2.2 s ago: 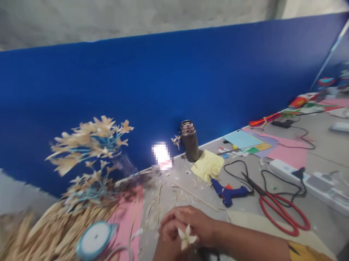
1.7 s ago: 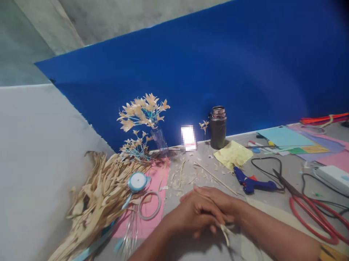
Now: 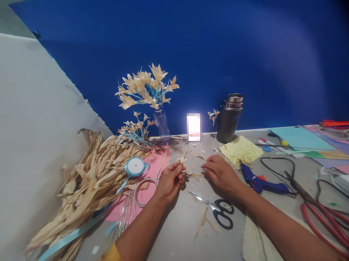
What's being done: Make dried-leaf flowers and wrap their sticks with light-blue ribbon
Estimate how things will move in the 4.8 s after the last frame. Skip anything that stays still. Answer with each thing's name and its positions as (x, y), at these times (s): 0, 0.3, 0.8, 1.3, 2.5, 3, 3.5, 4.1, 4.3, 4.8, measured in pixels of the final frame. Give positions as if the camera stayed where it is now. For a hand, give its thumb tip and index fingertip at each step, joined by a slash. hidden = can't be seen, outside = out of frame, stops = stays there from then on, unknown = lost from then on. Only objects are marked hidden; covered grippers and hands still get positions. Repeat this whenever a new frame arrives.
blue hot glue gun: (258, 183) (258, 183) (258, 183) (258, 183) (258, 183) (258, 183) (258, 183) (258, 183) (256, 182) (251, 178)
small dried-leaf flower: (182, 162) (182, 161) (180, 162) (185, 168) (196, 174) (196, 173) (195, 173) (190, 170) (189, 164) (222, 140)
left hand: (184, 166)/(181, 166) (185, 166)/(182, 167) (182, 165)/(180, 167) (188, 172)/(186, 172) (196, 180)/(194, 178) (197, 179)/(193, 177) (196, 178)/(191, 177) (193, 174)/(187, 173) (194, 167)/(188, 168) (227, 142)/(220, 142)
right hand: (205, 168)/(202, 169) (230, 145)/(225, 147) (201, 158)/(201, 159) (202, 165)/(203, 166) (199, 176)/(204, 179) (195, 181)/(200, 182) (201, 174)/(206, 179) (198, 173)/(199, 178) (225, 168)/(223, 171) (272, 190)/(257, 175)

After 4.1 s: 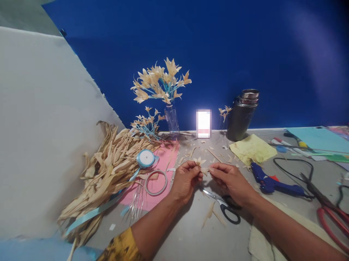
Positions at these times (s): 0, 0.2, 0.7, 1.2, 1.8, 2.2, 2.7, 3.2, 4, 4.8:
blue hot glue gun: (269, 184) (267, 182) (264, 178) (277, 173) (266, 172) (264, 172) (265, 172) (267, 170) (270, 183) (312, 193)
small dried-leaf flower: (200, 164) (199, 158) (233, 137) (233, 137) (243, 144) (243, 144) (240, 142) (241, 142) (237, 148) (232, 153)
left hand: (203, 168)/(197, 167) (204, 162)/(197, 162) (238, 139)/(230, 140) (236, 139)/(230, 140) (247, 145)/(239, 146) (247, 145)/(239, 146) (245, 145)/(237, 145) (245, 145)/(238, 145) (241, 149)/(234, 148) (239, 161)/(228, 160)
right hand: (208, 167)/(208, 172) (235, 164)/(233, 167) (285, 190)/(269, 174) (281, 181)/(273, 169) (276, 179)/(267, 173) (273, 179)/(266, 175) (272, 179)/(267, 179) (277, 178)/(269, 175) (282, 186)/(269, 171) (243, 163)/(241, 167)

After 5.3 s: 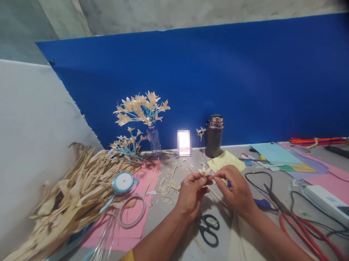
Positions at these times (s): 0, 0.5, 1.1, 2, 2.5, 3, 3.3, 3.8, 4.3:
small dried-leaf flower: (206, 173) (211, 179) (211, 180) (209, 177) (212, 180) stops
left hand: (208, 178)/(202, 179) (215, 185)/(211, 186) (212, 184)/(208, 183) (213, 183)/(208, 184) (216, 187)/(212, 188) (217, 188)/(212, 187) (217, 189)/(211, 187) (215, 187)/(209, 188) (214, 185)/(212, 189)
right hand: (216, 176)/(215, 180) (217, 175)/(218, 179) (231, 172)/(231, 173) (226, 175)/(227, 178) (219, 179)/(220, 183) (219, 180)/(219, 184) (218, 180)/(218, 184) (217, 182)/(217, 186) (218, 184)/(217, 187)

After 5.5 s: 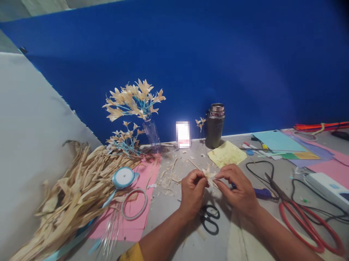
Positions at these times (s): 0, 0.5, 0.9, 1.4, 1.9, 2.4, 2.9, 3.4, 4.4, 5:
small dried-leaf flower: (209, 176) (208, 175) (203, 175) (203, 172) (204, 173) (202, 175) (202, 176) (204, 180) stops
left hand: (207, 179)/(208, 182) (206, 177)/(206, 180) (200, 175)/(202, 177) (201, 175)/(200, 177) (204, 177)/(202, 179) (199, 176)/(199, 180) (199, 178)/(200, 182) (200, 180)/(201, 181) (202, 184)/(204, 188) (203, 185)/(204, 187)
right hand: (217, 178)/(217, 180) (214, 179)/(214, 182) (203, 178)/(206, 177) (209, 175)/(206, 175) (209, 175)/(207, 177) (208, 177)/(208, 179) (206, 178)/(207, 182) (209, 181)/(208, 184) (211, 184)/(207, 185) (210, 185)/(205, 186)

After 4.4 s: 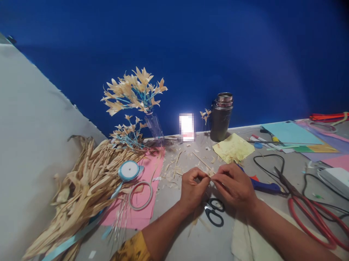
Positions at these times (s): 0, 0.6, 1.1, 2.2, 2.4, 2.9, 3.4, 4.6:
left hand: (207, 179)/(209, 182) (207, 180)/(209, 181) (211, 177)/(211, 177) (212, 177)/(213, 179) (210, 178)/(212, 180) (211, 179)/(215, 179) (211, 179)/(218, 179) (215, 179)/(216, 180)

